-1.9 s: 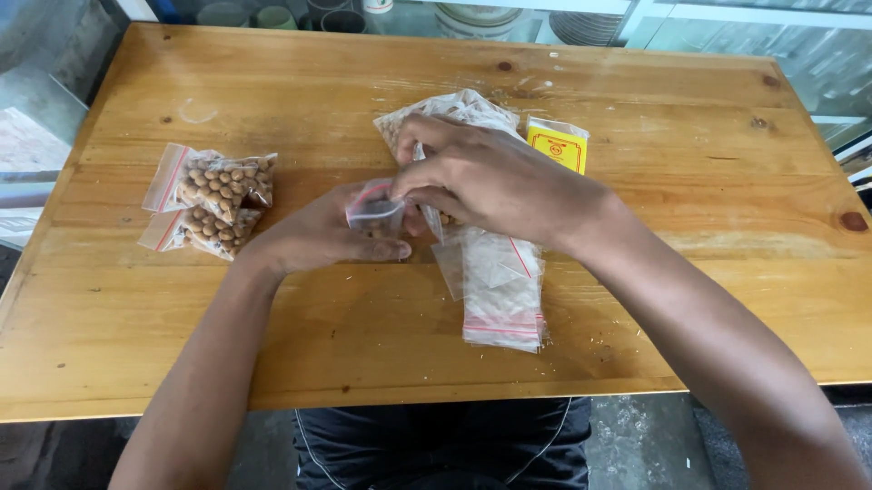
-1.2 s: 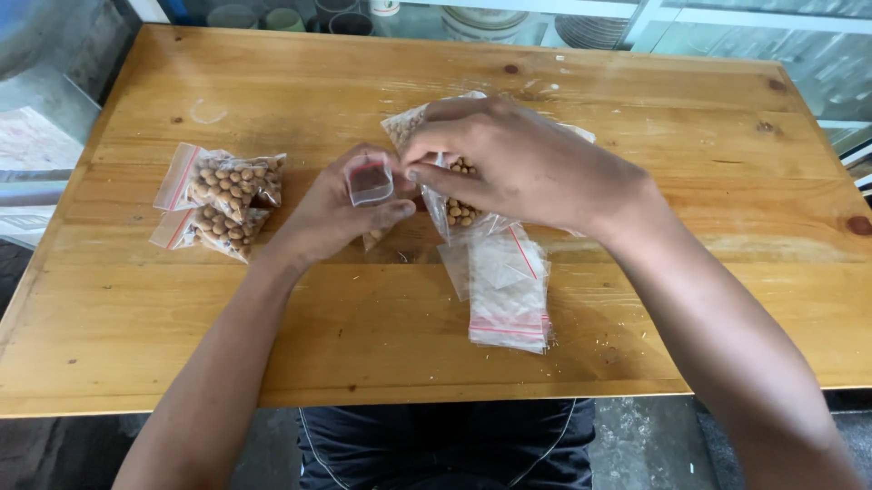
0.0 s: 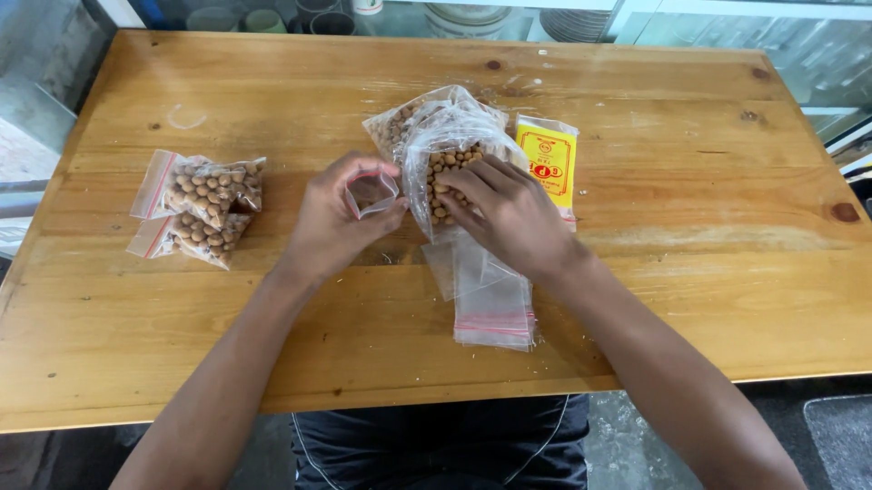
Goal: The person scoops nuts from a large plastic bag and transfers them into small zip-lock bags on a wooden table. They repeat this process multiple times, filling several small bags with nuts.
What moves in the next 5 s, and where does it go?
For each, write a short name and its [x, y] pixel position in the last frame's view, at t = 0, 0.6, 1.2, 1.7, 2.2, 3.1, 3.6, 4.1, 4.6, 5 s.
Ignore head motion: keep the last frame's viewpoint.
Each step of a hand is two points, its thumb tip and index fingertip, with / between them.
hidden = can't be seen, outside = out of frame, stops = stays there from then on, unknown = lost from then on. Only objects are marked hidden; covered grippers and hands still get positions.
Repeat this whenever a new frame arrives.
small clear zip-lock bag: [372, 199] [396, 216] [366, 188] [357, 193] [376, 208] [349, 196] [328, 181] [334, 185] [342, 184] [342, 184]
left hand: [408, 210]/[394, 172] [424, 221]/[419, 191] [400, 198]/[388, 154] [402, 196]/[382, 179] [408, 220]/[409, 180] [370, 177]/[362, 142] [364, 159]/[353, 142] [348, 161]/[354, 145] [357, 170]/[357, 151] [360, 168]/[360, 152]
right hand: [444, 197]/[438, 183] [452, 195]/[438, 172] [468, 198]/[468, 193] [464, 212]/[459, 205] [453, 206]/[445, 187] [472, 182]/[447, 164] [495, 172]/[474, 160] [474, 185]/[450, 174] [446, 214]/[417, 188] [455, 201]/[431, 193]

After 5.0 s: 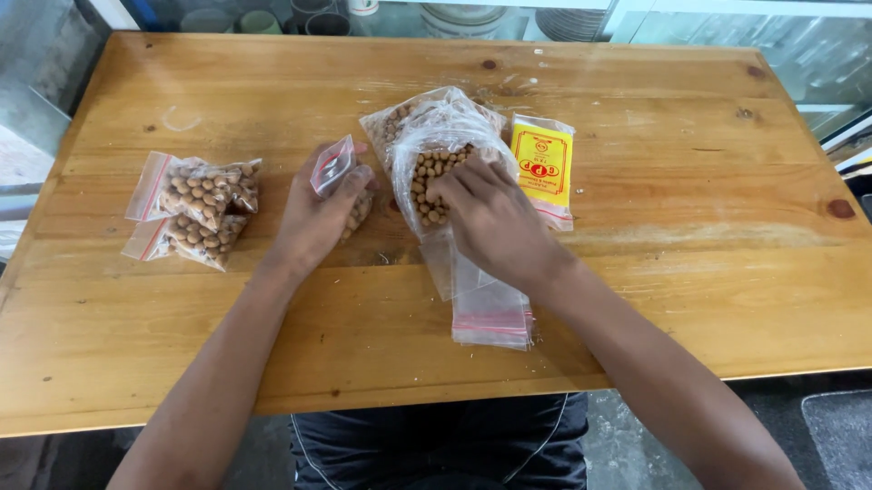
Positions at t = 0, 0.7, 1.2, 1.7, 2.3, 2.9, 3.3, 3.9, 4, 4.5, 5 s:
right hand: [457, 201]/[433, 194] [475, 198]/[441, 204] [462, 208]/[438, 208] [447, 228]/[406, 208] [466, 208]/[414, 147] [458, 213]/[419, 181] [446, 219]/[414, 216] [443, 227]/[403, 192] [441, 220]/[413, 201] [429, 212]/[416, 159] [405, 263]/[420, 211]

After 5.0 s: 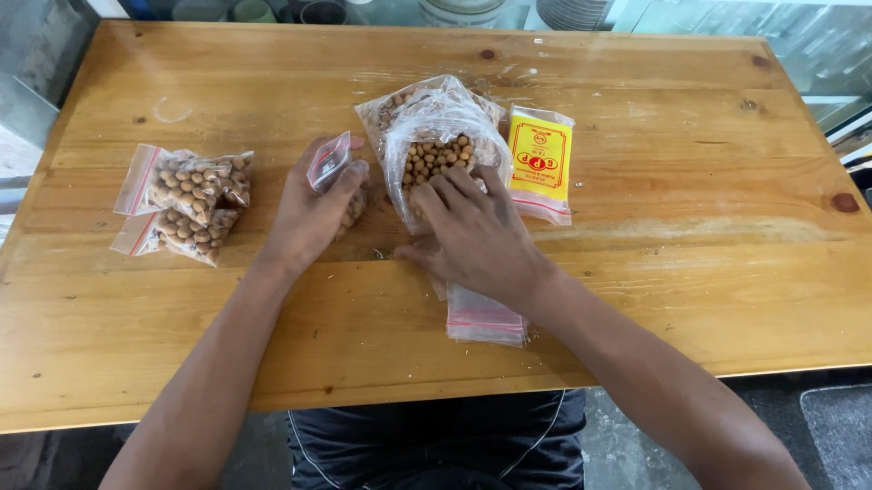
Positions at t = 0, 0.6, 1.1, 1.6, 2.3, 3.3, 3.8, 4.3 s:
small clear zip-lock bag: [338, 180] [338, 180] [339, 175] [336, 178] [321, 168] [322, 169] [322, 168] [339, 188]
large plastic bag of nuts: [437, 150] [433, 169] stops
left hand: [356, 165]/[357, 146] [360, 167]/[363, 150] [362, 165]/[362, 144] [380, 174]/[361, 151] [358, 160]/[340, 137] [356, 161]/[343, 141] [357, 166]/[348, 145] [384, 193]/[368, 167]
right hand: [403, 257]/[418, 204] [416, 253]/[416, 231] [448, 201]/[420, 181] [437, 214]/[389, 177] [427, 229]/[401, 206] [470, 181]/[432, 175] [419, 205]/[394, 194] [405, 203]/[402, 197]

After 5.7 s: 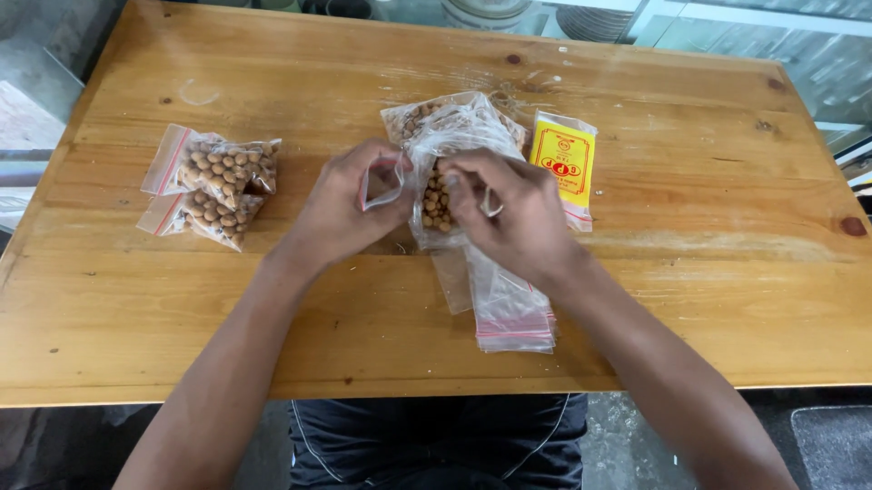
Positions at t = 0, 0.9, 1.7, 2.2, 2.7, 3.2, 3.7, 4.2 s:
small clear zip-lock bag: [383, 186] [372, 179] [374, 178] [372, 178] [373, 177] [372, 176] [374, 174] [358, 172]
left hand: [417, 201]/[411, 167] [402, 181]/[399, 151] [402, 182]/[399, 153] [400, 178]/[398, 154] [403, 177]/[400, 152] [401, 175]/[398, 150] [401, 180]/[397, 157] [402, 167]/[388, 141]
right hand: [460, 182]/[443, 170] [434, 226]/[430, 211] [501, 236]/[469, 232] [509, 218]/[502, 207] [463, 211]/[444, 180] [461, 183]/[449, 178] [507, 230]/[491, 223] [452, 208]/[447, 208]

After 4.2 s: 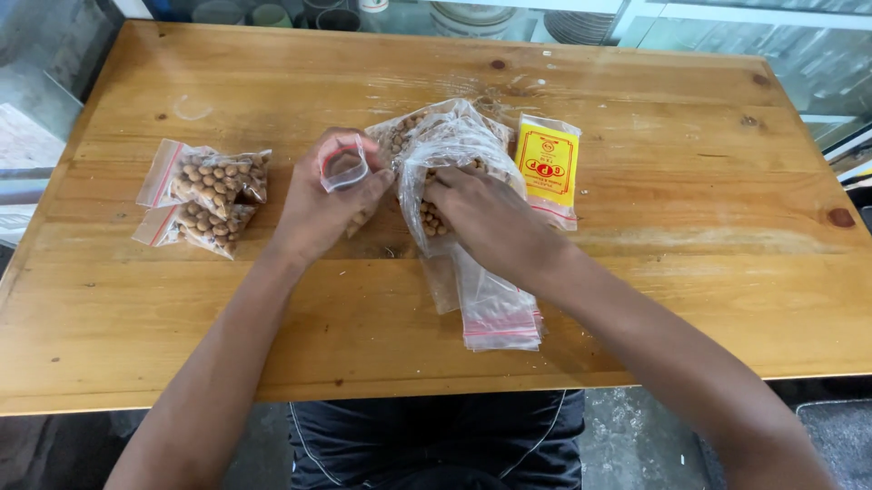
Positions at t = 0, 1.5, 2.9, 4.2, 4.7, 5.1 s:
small clear zip-lock bag: [347, 181] [368, 186] [371, 191] [368, 184] [360, 182] [357, 180]
left hand: [390, 174]/[376, 149] [403, 195]/[395, 159] [407, 200]/[398, 171] [400, 190]/[398, 158] [389, 187]/[389, 155] [384, 187]/[386, 159]
right hand: [441, 213]/[437, 212] [455, 230]/[452, 212] [448, 223]/[440, 223] [466, 219]/[444, 208] [455, 202]/[434, 187] [453, 204]/[431, 183]

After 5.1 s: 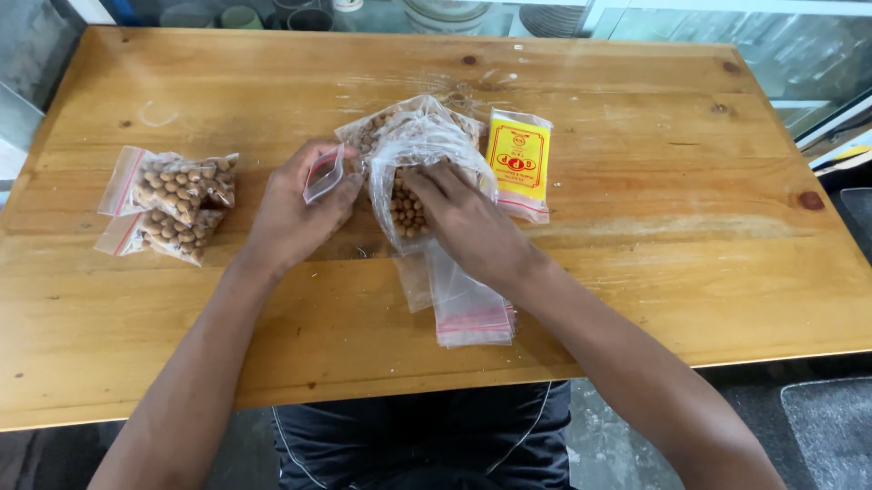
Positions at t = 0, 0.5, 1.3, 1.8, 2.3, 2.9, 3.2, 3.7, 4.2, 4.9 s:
small clear zip-lock bag: [326, 178] [330, 178] [347, 206] [354, 216] [316, 193] [314, 185] [310, 184] [329, 193] [358, 216] [334, 198]
left hand: [353, 185]/[354, 157] [358, 180]/[359, 152] [384, 233]/[380, 196] [385, 244]/[389, 206] [345, 181]/[345, 157] [341, 179]/[343, 159] [337, 175]/[341, 155] [373, 200]/[367, 169] [394, 243]/[389, 202] [370, 203]/[370, 170]
right hand: [424, 200]/[401, 179] [433, 190]/[402, 171] [411, 215]/[390, 214] [420, 223]/[411, 203] [404, 243]/[398, 217] [397, 242]/[387, 223] [421, 205]/[401, 194] [405, 235]/[402, 222] [381, 226]/[363, 182] [411, 226]/[402, 212]

